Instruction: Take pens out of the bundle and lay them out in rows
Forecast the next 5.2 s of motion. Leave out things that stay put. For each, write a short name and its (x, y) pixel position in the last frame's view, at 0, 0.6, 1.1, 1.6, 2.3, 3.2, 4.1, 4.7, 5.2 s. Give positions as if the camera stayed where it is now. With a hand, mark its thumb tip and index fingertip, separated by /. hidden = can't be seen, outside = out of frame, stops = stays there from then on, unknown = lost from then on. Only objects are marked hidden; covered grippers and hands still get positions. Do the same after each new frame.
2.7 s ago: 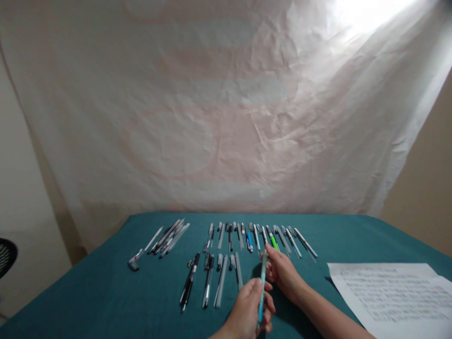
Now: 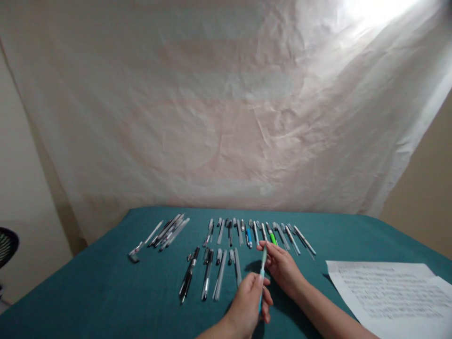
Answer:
turquoise pen: (261, 285) (265, 294) (264, 293) (256, 291) (253, 291) (242, 275) (253, 273) (252, 280) (252, 281)
pale green pen cap: (264, 256) (273, 245) (273, 243) hidden hidden hidden (243, 261) stops
white pen refill: hidden (270, 265) (266, 264) (252, 259) (248, 259) (254, 274) (246, 276) stops
left hand: (262, 274)/(268, 283) (268, 279)/(273, 277) (265, 281)/(268, 278) (255, 273)/(258, 270) (250, 272)/(254, 271) (235, 257)/(237, 252) (236, 252)/(236, 241) (237, 267)/(243, 271) (239, 273)/(246, 275)
right hand: (268, 244)/(261, 244) (276, 236)/(270, 233) (278, 235)/(274, 234) (258, 250)/(254, 245) (243, 245)/(244, 251) (247, 257)/(250, 259) (246, 263)/(249, 265) (249, 269)/(250, 266) (251, 274)/(250, 266)

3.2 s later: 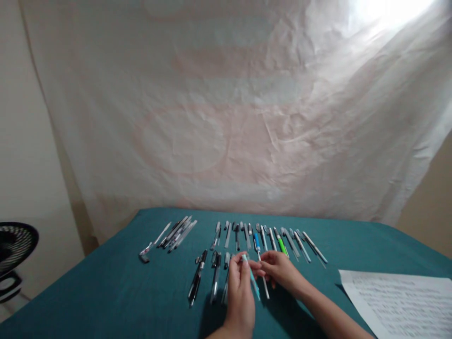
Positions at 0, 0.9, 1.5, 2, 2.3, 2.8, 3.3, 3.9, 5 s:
turquoise pen: (254, 281) (263, 279) (262, 285) stops
clear pen with black tip: (185, 233) (185, 233) (185, 233) (185, 233) (185, 233) (185, 233) (191, 231) (273, 284) (257, 283)
clear pen cap with black clip: hidden hidden hidden hidden hidden hidden hidden (277, 252) (265, 260)
left hand: (247, 262)/(248, 256) (247, 256)/(246, 246) (248, 272)/(253, 276) (249, 278)/(256, 280) (249, 281)/(256, 280) (213, 232)/(212, 228) (201, 230)/(197, 225) (274, 267)/(279, 277) (267, 261)/(273, 269)
right hand: (257, 262)/(259, 264) (257, 268)/(260, 270) (259, 274)/(260, 271) (261, 279)/(260, 272) (260, 279)/(263, 278) (262, 277)/(270, 285) (265, 276)/(270, 282) (279, 242)/(270, 249) (266, 255)/(270, 270)

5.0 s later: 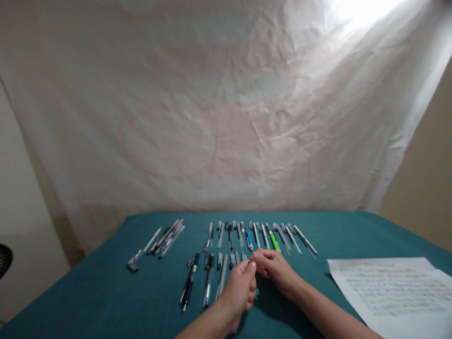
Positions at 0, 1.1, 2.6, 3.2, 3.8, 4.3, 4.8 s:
clear pen with black tip: (247, 282) (241, 293) (239, 288) (226, 251) (229, 248) stops
left hand: (256, 260)/(262, 267) (245, 256)/(250, 264) (244, 254)/(249, 259) (220, 239)/(224, 238) (235, 247)/(237, 248) stops
right hand: (255, 254)/(260, 268) (259, 250)/(259, 251) (254, 247)/(251, 258) (245, 261)/(246, 276) (251, 255)/(254, 266) (250, 257)/(252, 269) (250, 258)/(251, 263)

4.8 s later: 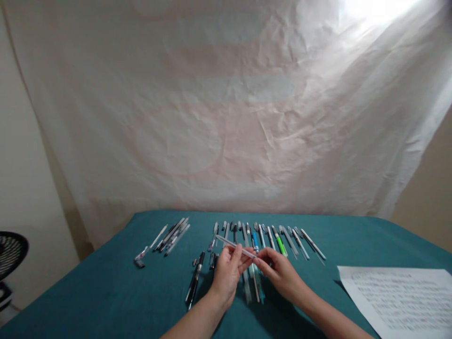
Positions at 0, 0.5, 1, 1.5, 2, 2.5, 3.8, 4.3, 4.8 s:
right hand: (257, 259)/(258, 265) (259, 256)/(258, 271) (257, 261)/(257, 267) (256, 262)/(257, 265) (256, 262)/(257, 264) (259, 259)/(256, 261) (266, 257)/(269, 266) (266, 270)/(262, 267) (270, 273)/(271, 277)

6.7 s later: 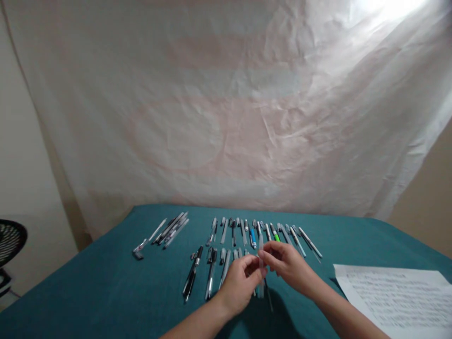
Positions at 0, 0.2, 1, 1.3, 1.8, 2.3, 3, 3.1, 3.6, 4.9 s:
clear pen with black tip: (261, 268) (264, 267) (271, 280) (271, 281) (282, 283) stops
clear capped pen: (177, 234) (177, 234) (177, 234) (178, 230) (189, 225) (290, 280) (303, 293) (301, 292) (301, 297) (297, 309)
clear pen cap: hidden hidden hidden hidden (197, 213) (282, 249) (287, 261) (287, 261) (287, 259) (280, 261)
left hand: (267, 268)/(271, 269) (258, 260)/(262, 259) (179, 235)/(177, 232) (180, 234)/(175, 233) (191, 226)/(189, 228) (281, 272)/(280, 281) (296, 283)/(299, 292) (296, 283)/(297, 287) (296, 281)/(293, 276) (285, 272)/(288, 271)
right hand: (261, 252)/(261, 259) (265, 249)/(267, 257) (267, 264)/(268, 266) (265, 266)/(267, 266) (267, 254)/(270, 261) (285, 244)/(274, 249) (290, 254)/(279, 259) (289, 254)/(280, 258) (289, 254)/(281, 259) (283, 262)/(271, 266)

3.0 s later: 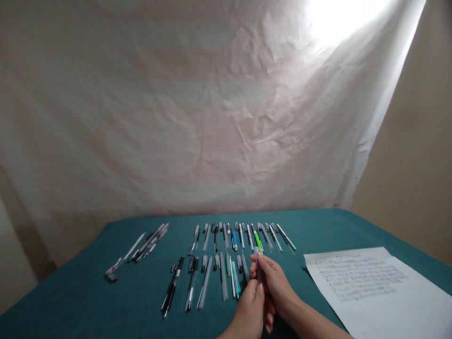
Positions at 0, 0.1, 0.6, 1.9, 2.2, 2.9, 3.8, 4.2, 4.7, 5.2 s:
clear capped pen: (261, 287) (260, 287) (260, 291) (251, 303) (261, 296) (258, 297) (229, 301) (232, 301) (215, 272) (213, 261)
clear pen cap: (258, 260) (258, 260) (259, 258) (251, 261) (256, 264) (257, 253) (250, 261) (250, 261) (246, 260) (246, 260)
left hand: (266, 280)/(271, 287) (266, 279)/(270, 283) (266, 278)/(266, 274) (254, 271)/(260, 270) unknown
right hand: (260, 253)/(252, 259) (260, 253)/(253, 258) (260, 253)/(254, 259) (253, 261)/(244, 267) (259, 260)/(251, 266) (264, 245)/(257, 251) (251, 265)/(252, 260) (254, 268)/(253, 262) (242, 265)/(241, 286) (247, 261)/(248, 280)

